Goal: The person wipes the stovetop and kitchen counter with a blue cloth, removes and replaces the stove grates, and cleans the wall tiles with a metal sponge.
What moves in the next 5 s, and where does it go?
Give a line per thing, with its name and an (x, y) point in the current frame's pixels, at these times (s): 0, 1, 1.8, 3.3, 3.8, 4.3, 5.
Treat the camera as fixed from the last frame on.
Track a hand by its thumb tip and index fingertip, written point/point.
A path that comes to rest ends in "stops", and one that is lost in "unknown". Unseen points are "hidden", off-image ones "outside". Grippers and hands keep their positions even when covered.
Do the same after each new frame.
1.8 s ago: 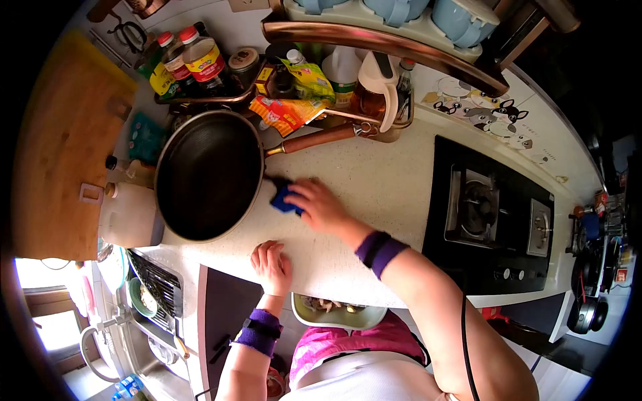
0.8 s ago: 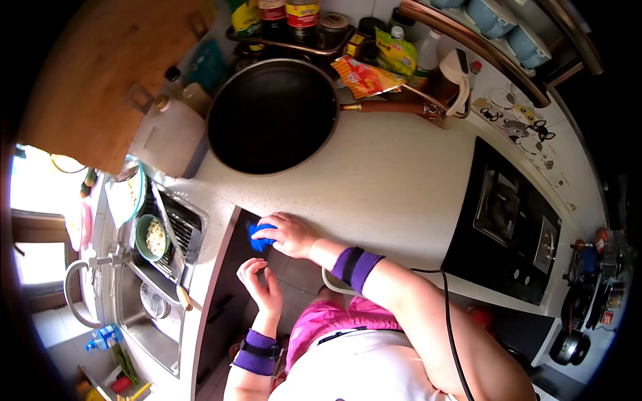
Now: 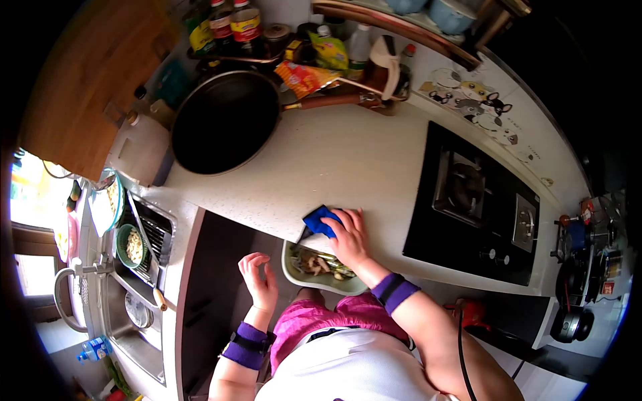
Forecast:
blue cleaning cloth: (320, 221) (484, 286) (490, 282) (530, 225) (521, 279) (516, 289) (487, 286)
left hand: (268, 266)/(267, 260) (416, 285)/(424, 278) (480, 283)/(486, 280) (516, 299)/(520, 290) (497, 302)/(501, 286) (471, 294)/(476, 278) (472, 296)/(477, 279)
right hand: (333, 236)/(325, 221) (502, 295)/(504, 286) (508, 291)/(511, 286) (545, 238)/(550, 230) (535, 288)/(538, 279) (523, 294)/(528, 287) (502, 298)/(507, 290)

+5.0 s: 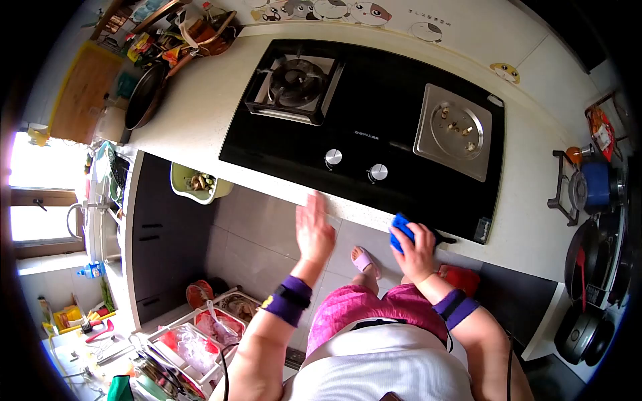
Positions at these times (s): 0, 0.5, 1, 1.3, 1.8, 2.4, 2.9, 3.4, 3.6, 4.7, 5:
blue cleaning cloth: (402, 230) (347, 220) (231, 181) (273, 197) (474, 259) (535, 228) stops
round burner cap: (578, 190) (578, 190) (578, 190) (578, 190) (578, 190) (578, 190) (575, 189) (583, 189) (556, 167) (459, 128) (458, 129)
left hand: (326, 225)/(318, 195) (267, 222)/(245, 200) (267, 254)/(249, 235) (284, 259)/(270, 238) (455, 238)/(468, 215) (568, 214)/(572, 204) (570, 180)/(563, 171) (576, 182)/(574, 168) (547, 163)/(542, 149) (441, 119)/(431, 111) (438, 120)/(429, 113)
right hand: (396, 246)/(393, 229) (351, 228)/(332, 212) (235, 185)/(222, 172) (282, 208)/(268, 198) (490, 271)/(484, 266) (578, 222)/(585, 215) (579, 205)/(579, 204) (583, 205)/(589, 200) (559, 184)/(563, 176) (472, 142)/(475, 145) (471, 144)/(474, 147)

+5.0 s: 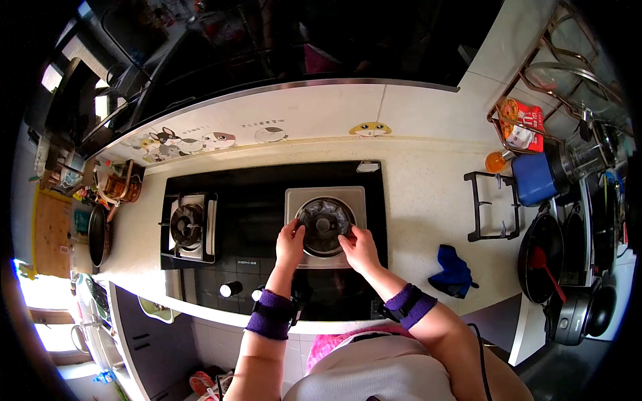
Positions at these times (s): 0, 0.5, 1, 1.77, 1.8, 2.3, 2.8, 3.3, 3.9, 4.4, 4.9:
blue cleaning cloth: (452, 273) (452, 273) (452, 273) (452, 273) (452, 273) (452, 273) (452, 273) (452, 273) (418, 244) (478, 213) (504, 214)
square black stove grate: (493, 206) (493, 206) (487, 207) (456, 214) (448, 213) (324, 225) (323, 225) (332, 225) stops
left hand: (301, 227)/(295, 219) (295, 224)/(287, 212) (474, 236)/(471, 220) (437, 246)/(433, 236) (428, 249)/(425, 238) (290, 262)/(291, 249) (286, 261)/(288, 247) (272, 246)/(261, 228) (421, 284)/(429, 280) (450, 278)/(456, 275) (492, 189)/(490, 169)
right hand: (341, 236)/(347, 235) (354, 236)/(361, 222) (515, 214)/(520, 208) (486, 229)/(485, 225) (480, 229)/(479, 225) (363, 235)/(365, 233) (357, 243)/(361, 240) (433, 264)/(440, 245) (410, 262)/(409, 240) (478, 221)/(481, 205) (498, 214)/(515, 209)

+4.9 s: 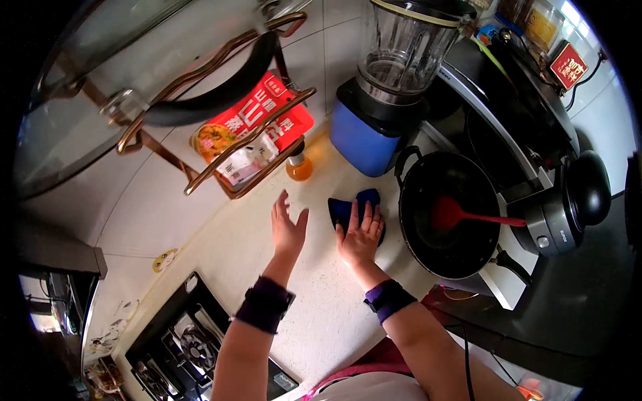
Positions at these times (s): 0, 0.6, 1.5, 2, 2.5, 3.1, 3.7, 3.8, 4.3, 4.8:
blue cleaning cloth: (355, 211) (336, 184) (302, 169) (252, 241) (329, 271) (307, 303) (348, 224) (341, 208) (324, 173) (306, 138)
small bottle of orange oil: (298, 163) (287, 183) (276, 309) (269, 322) (262, 346) (272, 343) (258, 301) (253, 290) (239, 267) (245, 273)
left hand: (305, 211)/(286, 193) (298, 184)/(282, 175) (297, 309)/(275, 296) (292, 321)/(268, 307) (285, 342)/(261, 331) (292, 339)/(271, 329) (276, 298)/(251, 291) (270, 288)/(248, 279) (246, 269)/(231, 262) (254, 274)/(237, 265)
right hand: (339, 226)/(358, 201) (324, 197)/(333, 170) (304, 175)/(305, 157) (263, 248)/(253, 247) (345, 273)/(331, 255) (329, 312)/(312, 310) (347, 237)/(350, 216) (341, 221)/(342, 201) (261, 175)/(263, 158) (301, 145)/(296, 140)

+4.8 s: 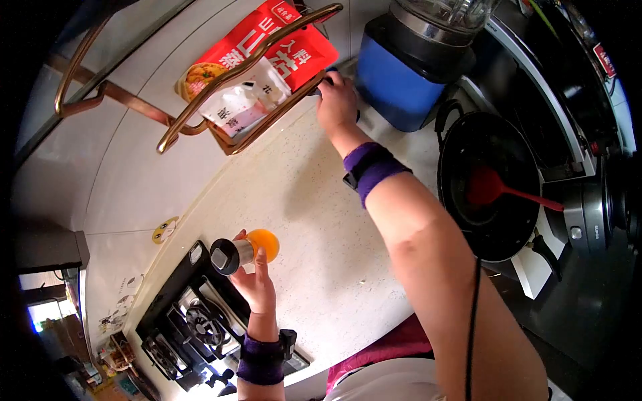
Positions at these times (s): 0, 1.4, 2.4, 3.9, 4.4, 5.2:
blue cleaning cloth: (327, 83) (329, 106) (370, 228) (403, 276) stops
small bottle of orange oil: (246, 251) (247, 179) (264, 157) stops
black wok: (488, 186) (488, 186) (488, 186) (476, 178) (478, 192) (278, 340)
red spatula: (509, 190) (509, 190) (509, 190) (493, 179) (490, 209) (329, 335)
left hand: (261, 247)/(242, 236) (259, 179)/(243, 168) (281, 174)/(244, 163) (514, 284)/(511, 278) (516, 295)/(515, 292) outside
right hand: (320, 91)/(314, 85) (331, 126)/(324, 105) (382, 253)/(367, 239) (538, 265)/(542, 253) (499, 318)/(496, 302) outside

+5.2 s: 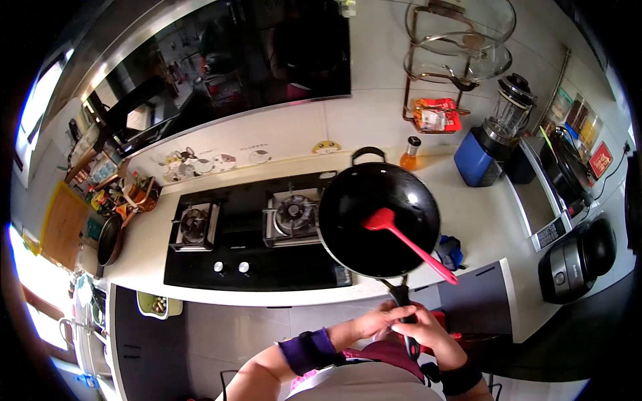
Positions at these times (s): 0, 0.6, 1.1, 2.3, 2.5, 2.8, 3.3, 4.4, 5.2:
black wok: (378, 220) (289, 196) (288, 198) (273, 185) stops
red spatula: (403, 240) (306, 212) (310, 215) hidden hidden hidden hidden hidden (362, 201)
blender with blue base: (496, 135) (496, 135) (496, 135) (496, 135) (489, 130) (486, 129) (491, 127) (484, 164) (475, 164)
left hand: (410, 308)/(414, 312) (298, 265)/(317, 267) (293, 264)/(310, 269) (467, 136)/(452, 142) (465, 128)/(457, 134) (464, 132)/(463, 136) (472, 130)/(474, 134) (463, 164)/(465, 168) (444, 171)/(446, 174)
right hand: (394, 328)/(393, 320) (289, 285)/(292, 277) (278, 280)/(283, 281) (507, 169)/(501, 170) (502, 166)/(492, 167) (500, 165)/(490, 166) (500, 167)/(492, 164) (487, 208)/(481, 203) (485, 203)/(476, 200)

